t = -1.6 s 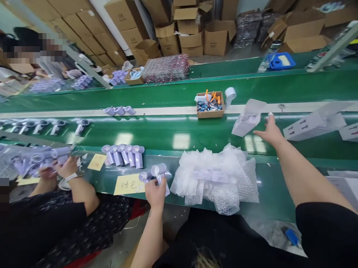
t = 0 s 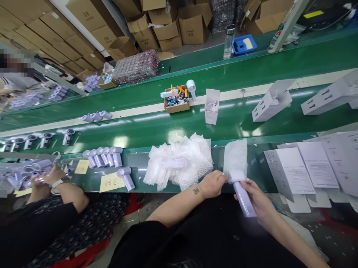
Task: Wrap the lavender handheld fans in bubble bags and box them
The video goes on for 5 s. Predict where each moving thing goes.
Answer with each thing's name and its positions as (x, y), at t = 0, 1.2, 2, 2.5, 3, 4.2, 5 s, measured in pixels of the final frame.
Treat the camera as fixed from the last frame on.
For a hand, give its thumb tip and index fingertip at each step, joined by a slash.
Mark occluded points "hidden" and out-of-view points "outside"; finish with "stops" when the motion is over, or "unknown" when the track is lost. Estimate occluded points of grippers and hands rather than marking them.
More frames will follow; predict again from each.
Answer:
lavender handheld fan: (242, 194) (222, 168) hidden hidden hidden hidden hidden
lavender handheld fan: (126, 178) (126, 178) (126, 178) (126, 178) (129, 177) (207, 202) (214, 185)
clear bubble bag: (235, 160) (225, 170) (250, 163) (232, 146) (188, 112) hidden hidden
clear bubble bag: hidden hidden hidden hidden hidden (191, 170) (210, 184)
white fan box: (278, 173) (276, 175) (246, 170) (231, 140) (188, 113) (198, 112) (198, 112)
left hand: (223, 185)/(227, 184) (211, 156)/(210, 158) (244, 172)/(241, 164) (210, 167)/(212, 161) (129, 181)/(124, 186) (185, 186)/(188, 187) (208, 179)/(212, 170)
right hand: (239, 183)/(242, 181) (276, 190)/(283, 197) (232, 181)/(240, 175) (227, 156)/(234, 136) (186, 118)/(188, 106) (194, 197)/(196, 189) (219, 189)/(220, 192)

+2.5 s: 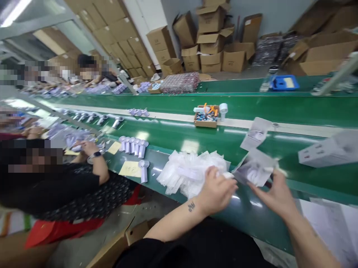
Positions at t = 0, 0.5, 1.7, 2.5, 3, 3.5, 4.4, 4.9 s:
lavender handheld fan: (144, 170) (142, 169) (207, 224) (223, 209) (215, 195) (234, 203) hidden hidden
lavender handheld fan: hidden hidden hidden hidden (142, 175) (142, 175) (142, 175) (138, 167)
clear bubble bag: (255, 175) (217, 130) hidden hidden hidden hidden hidden hidden
clear bubble bag: hidden hidden (206, 185) (224, 205) (216, 194) (235, 203) (232, 206) (218, 134)
white fan box: (255, 170) (222, 130) (256, 135) stops
white fan box: hidden hidden (249, 213) (249, 213) (258, 223) (246, 210) (239, 204) (226, 135)
left hand: (230, 188)/(233, 183) (146, 173)/(141, 176) (197, 197)/(200, 200) (224, 199)/(229, 192) (217, 180)/(213, 184) (223, 187)/(221, 179) (227, 217)/(228, 216) (147, 168)/(144, 169)
right hand: (248, 184)/(259, 166) (213, 135)/(218, 124) (204, 212)/(206, 205) (232, 214)/(232, 218) (255, 261)/(264, 238) (261, 209)/(261, 203) (244, 211)/(243, 207) (219, 126)/(225, 128)

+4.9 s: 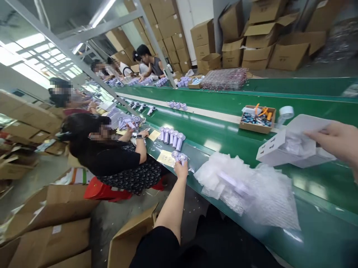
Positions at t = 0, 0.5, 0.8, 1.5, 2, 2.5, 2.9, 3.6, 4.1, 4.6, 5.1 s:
lavender handheld fan: (183, 159) (187, 156) (297, 200) outside outside outside outside outside outside (332, 173) hidden
clear bubble bag: hidden hidden hidden (274, 195) (298, 208) (320, 243) outside (343, 254) (347, 249) (306, 167) hidden
white fan box: (288, 145) (275, 135) stops
white fan box: hidden hidden outside outside outside outside outside outside (322, 235) (298, 164) (284, 149)
left hand: (188, 161)/(184, 161) (192, 158)/(192, 161) (281, 213)/(273, 205) (271, 217)/(269, 215) (296, 227)/(299, 227) outside outside (328, 211)/(310, 203) (349, 254)/(355, 245) (228, 168)/(229, 168) (183, 162)/(179, 164)
right hand: (301, 134)/(311, 138) (279, 125)/(287, 122) (296, 195)/(293, 190) outside/(337, 258) (321, 257)/(312, 247) outside outside outside (318, 245)/(342, 247) (308, 182)/(322, 165) unknown

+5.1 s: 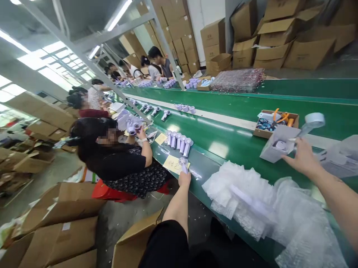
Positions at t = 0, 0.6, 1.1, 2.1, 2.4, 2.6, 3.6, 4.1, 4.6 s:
lavender handheld fan: (184, 165) outside outside outside outside outside outside outside outside
clear bubble bag: hidden (315, 250) (337, 260) outside outside outside outside outside outside
white fan box: (318, 166) (295, 147) stops
left hand: (191, 171)/(187, 174) outside outside outside outside outside outside outside outside

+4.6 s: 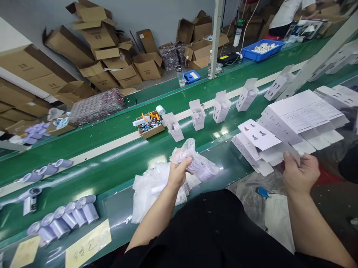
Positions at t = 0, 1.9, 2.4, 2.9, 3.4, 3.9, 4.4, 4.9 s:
lavender handheld fan: (89, 208) (89, 208) (110, 197) (218, 155) (222, 180) (223, 186) (223, 184) (217, 178)
clear bubble bag: hidden hidden hidden (199, 163) (201, 160) (202, 167) (224, 182) (218, 177)
white fan box: (262, 138) hidden (168, 135) stops
left hand: (191, 158)/(188, 152) (103, 205)/(101, 204) (108, 199)/(113, 202) (214, 181)/(209, 176) (205, 170)/(207, 171) (213, 180)/(216, 180) (221, 188)/(220, 177) (210, 171)/(210, 174)

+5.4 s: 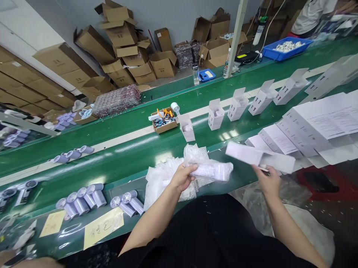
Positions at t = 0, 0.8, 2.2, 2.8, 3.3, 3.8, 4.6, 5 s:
lavender handheld fan: (134, 202) (134, 202) (168, 179) (230, 202) (224, 198) (226, 205) (205, 182) (195, 179)
clear bubble bag: hidden hidden hidden (206, 168) (210, 168) (205, 173) (205, 180) (197, 179)
white fan box: (250, 155) (238, 160) (172, 133) stops
left hand: (200, 166)/(199, 164) (240, 169)/(238, 163) (164, 186)/(169, 189) (207, 184)/(210, 183) (206, 186)/(209, 187) (216, 193)/(218, 193) (198, 183)/(197, 182) (177, 173)/(179, 170)

